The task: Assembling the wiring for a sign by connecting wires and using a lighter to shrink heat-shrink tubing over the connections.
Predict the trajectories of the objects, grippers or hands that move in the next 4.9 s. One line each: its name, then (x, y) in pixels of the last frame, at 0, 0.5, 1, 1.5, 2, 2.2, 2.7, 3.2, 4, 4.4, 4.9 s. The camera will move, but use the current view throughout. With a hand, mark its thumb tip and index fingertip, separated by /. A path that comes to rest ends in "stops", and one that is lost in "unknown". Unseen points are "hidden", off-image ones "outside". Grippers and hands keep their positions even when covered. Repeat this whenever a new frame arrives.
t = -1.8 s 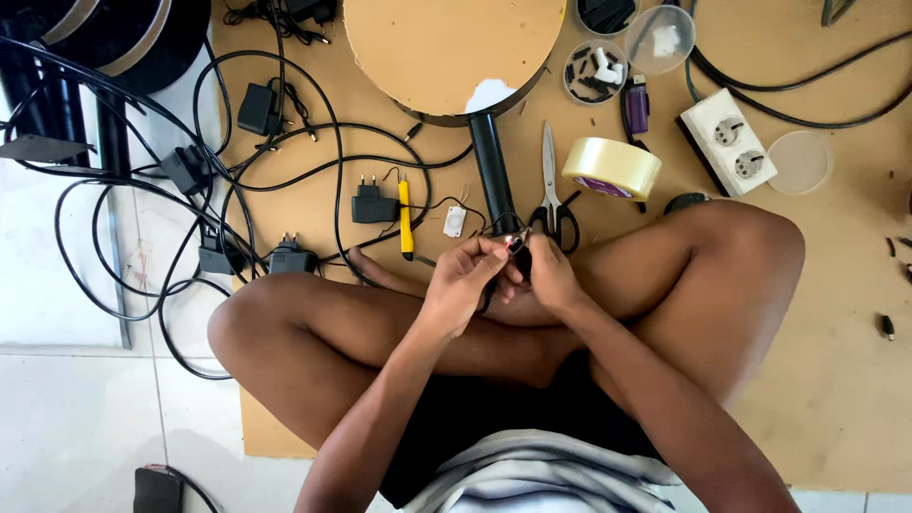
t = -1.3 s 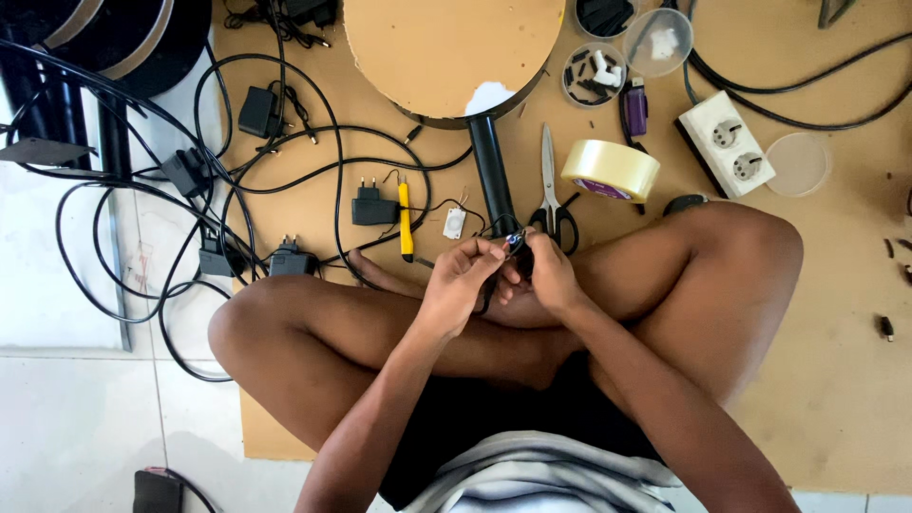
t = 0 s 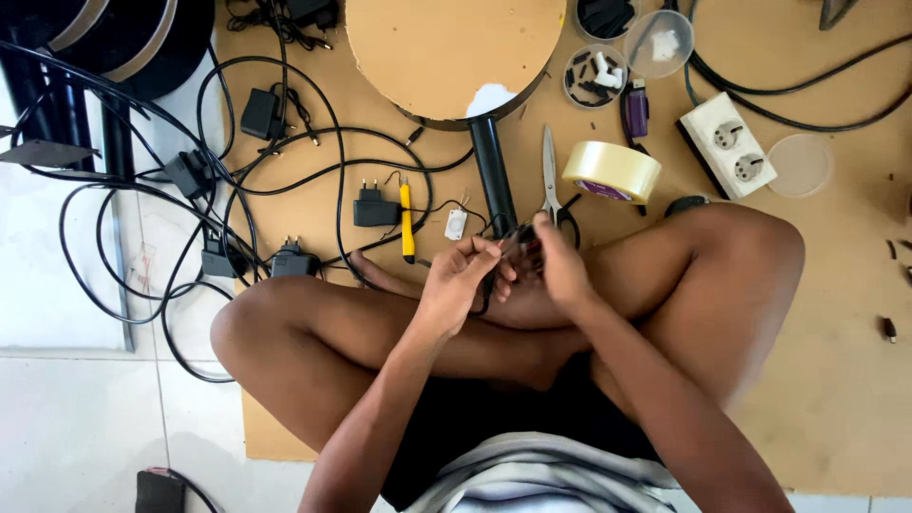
black lighter with colored label: (529, 242) (550, 232) (559, 224) (549, 232) (558, 224) (553, 223) (554, 217) (563, 216) (556, 218) (564, 209) (513, 252)
thick black cable: (497, 262) (504, 265) (508, 265) (504, 266) (511, 267) (512, 267) (516, 269) (516, 268) (517, 268) (511, 270) (479, 245)
left hand: (497, 246)/(503, 257) (507, 251)/(511, 259) (511, 253)/(514, 261) (506, 251)/(509, 252) (512, 254)/(515, 256) (514, 254)/(517, 257) (520, 262)/(520, 262) (516, 260)/(516, 260) (525, 264)/(523, 264) (519, 280)/(520, 274) (489, 234)/(488, 228)
right hand: (524, 212)/(515, 230) (506, 239)/(509, 250) (512, 218)/(532, 241) (503, 241)/(513, 241) (517, 231)/(526, 237) (518, 224)/(532, 241) (517, 223)/(521, 219) (520, 228)/(528, 202) (519, 233)/(524, 207) (538, 218)/(536, 207) (482, 257)/(490, 261)

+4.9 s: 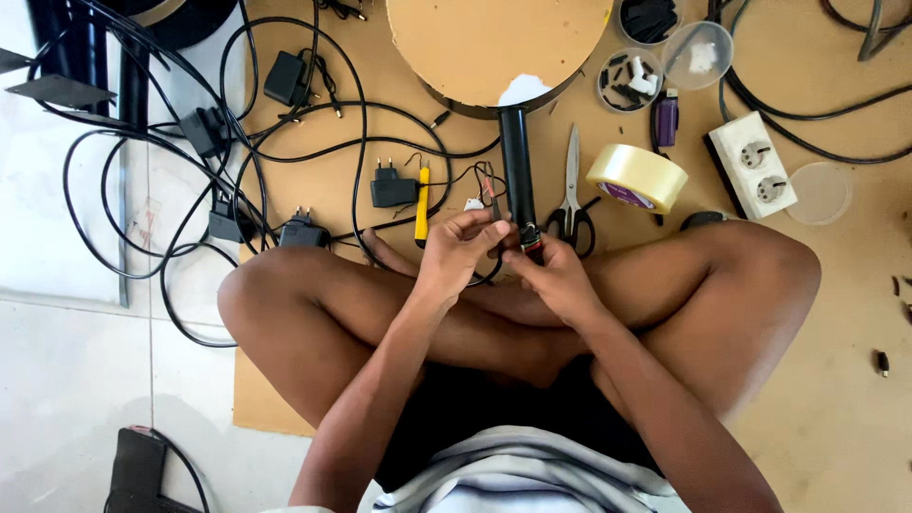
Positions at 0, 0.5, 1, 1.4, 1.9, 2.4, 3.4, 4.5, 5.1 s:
black lighter with colored label: (532, 245) (523, 250) (519, 259) (517, 262) (513, 269) (523, 255) (615, 246) (552, 282) (556, 279)
thick black cable: (499, 235) (491, 234) (485, 232) (483, 234) (476, 235) (488, 249) (511, 233) (486, 255) (487, 258)
black heat-shrink tube: (496, 212) (487, 210) (476, 201) (473, 202) (466, 200) (482, 215) (551, 235) (520, 257) (520, 260)
black power adapter with thin wire: (393, 191) (393, 191) (393, 191) (393, 191) (393, 191) (393, 191) (421, 193) stops
left hand: (511, 225)/(509, 218) (496, 217)/(502, 210) (485, 211)/(495, 201) (480, 216)/(489, 206) (467, 210)/(479, 197) (477, 218)/(499, 206) (519, 239)/(520, 232) (491, 257)/(499, 248) (491, 263)/(496, 257)
right hand: (500, 247)/(508, 252) (498, 264)/(500, 264) (493, 273)/(495, 268) (494, 277)/(493, 273) (491, 289)/(492, 287) (507, 275)/(505, 269) (566, 250)/(569, 226) (517, 264)/(514, 246) (516, 263)/(512, 250)

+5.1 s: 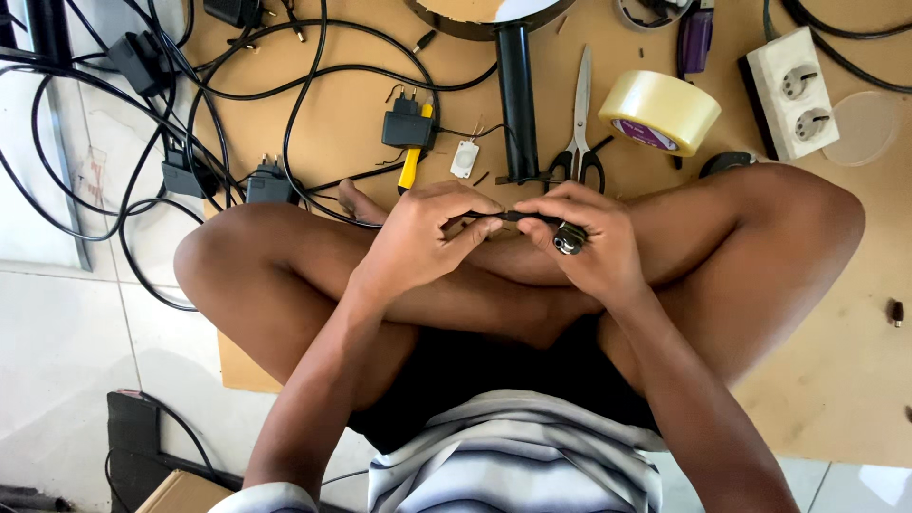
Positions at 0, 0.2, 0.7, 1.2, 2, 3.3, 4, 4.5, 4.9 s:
black lighter with colored label: (569, 238) (573, 236) (573, 230) (568, 230) (550, 238) (527, 230) stops
thick black cable: (489, 215) (488, 216) (485, 215) (477, 210) (473, 190) (497, 214) (486, 214) stops
black heat-shrink tube: (527, 217) (527, 217) (524, 216) (523, 210) (521, 181) (553, 207) (548, 197) stops
left hand: (493, 221)/(500, 214) (494, 221)/(501, 216) (493, 221)/(500, 214) (492, 218)/(499, 204) (486, 194)/(493, 179) (505, 213)/(511, 204) (504, 218)/(505, 204) (496, 216)/(500, 209) (498, 215)/(497, 205)
right hand: (522, 220)/(518, 204) (522, 220)/(519, 203) (518, 219)/(518, 207) (518, 217)/(517, 188) (564, 202)/(527, 240) (534, 188)/(517, 234) (517, 197)/(515, 235) (518, 199)/(513, 241) (525, 199)/(508, 239)

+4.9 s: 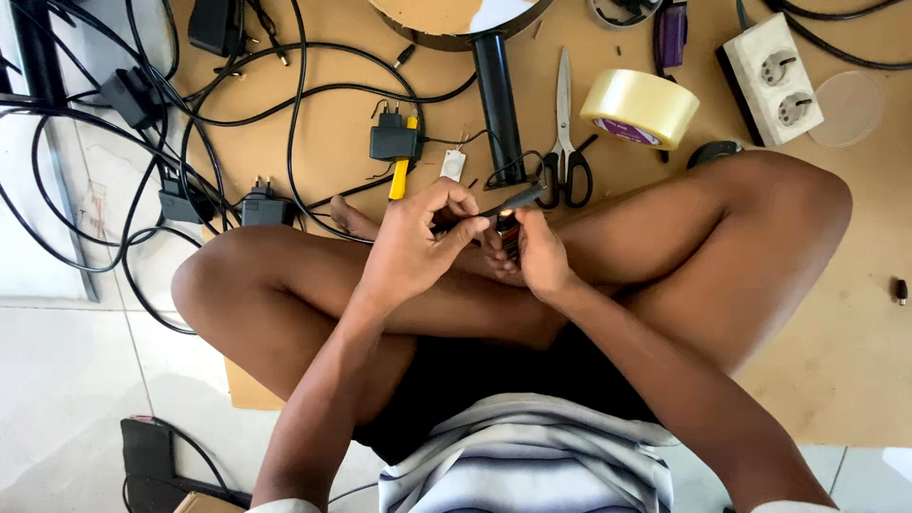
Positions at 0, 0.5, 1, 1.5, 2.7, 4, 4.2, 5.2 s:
black lighter with colored label: (509, 234) (530, 202) (548, 198) (571, 191) (558, 224) (553, 232) stops
thick black cable: (463, 218) (445, 209) (440, 208) (434, 207) (455, 227) (450, 232) stops
black heat-shrink tube: (520, 198) (496, 186) (489, 192) (484, 197) (482, 217) stops
left hand: (478, 221)/(476, 211) (472, 206)/(470, 195) (459, 218)/(449, 195) (452, 200)/(456, 185) (497, 225)/(495, 201) (496, 225)/(498, 209) (494, 221)/(494, 206) (502, 226)/(499, 210)
right hand: (509, 203)/(495, 243) (538, 182)/(513, 198) (520, 196)/(507, 177) (532, 199)/(531, 186) (522, 211)/(522, 204) (513, 220)/(511, 215) (515, 217)/(510, 210) (517, 219)/(520, 214)

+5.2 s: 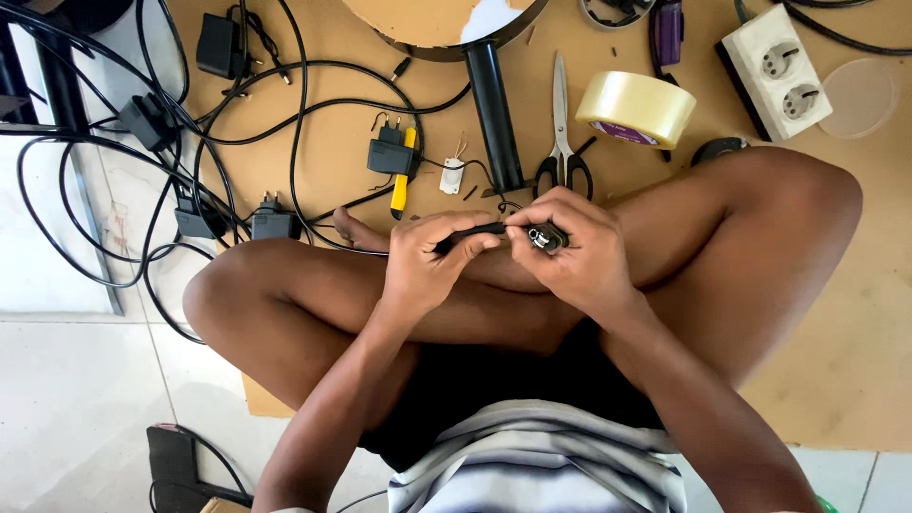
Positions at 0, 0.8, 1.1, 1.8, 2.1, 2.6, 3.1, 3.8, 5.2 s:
left hand: (498, 233)/(495, 217) (493, 233)/(485, 224) (496, 234)/(488, 224) (498, 232)/(489, 223) (498, 230)/(491, 217) (497, 235)/(497, 216) (468, 226)/(483, 188) (492, 232)/(496, 218) (492, 233)/(500, 221)

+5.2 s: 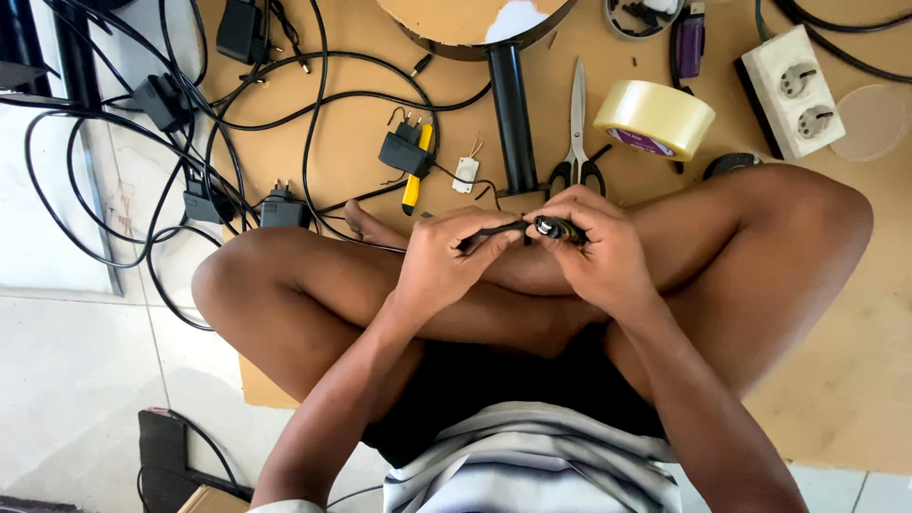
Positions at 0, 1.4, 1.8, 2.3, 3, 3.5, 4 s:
black heat-shrink tube: (503, 228) (505, 231) (506, 233) (504, 231) (499, 224) (499, 230) (486, 220)
right hand: (531, 219)/(529, 225) (533, 215)/(535, 215) (533, 214)/(533, 214) (530, 216)/(528, 218) (527, 217)/(523, 213) (530, 221)/(526, 218) (532, 214)/(531, 204)

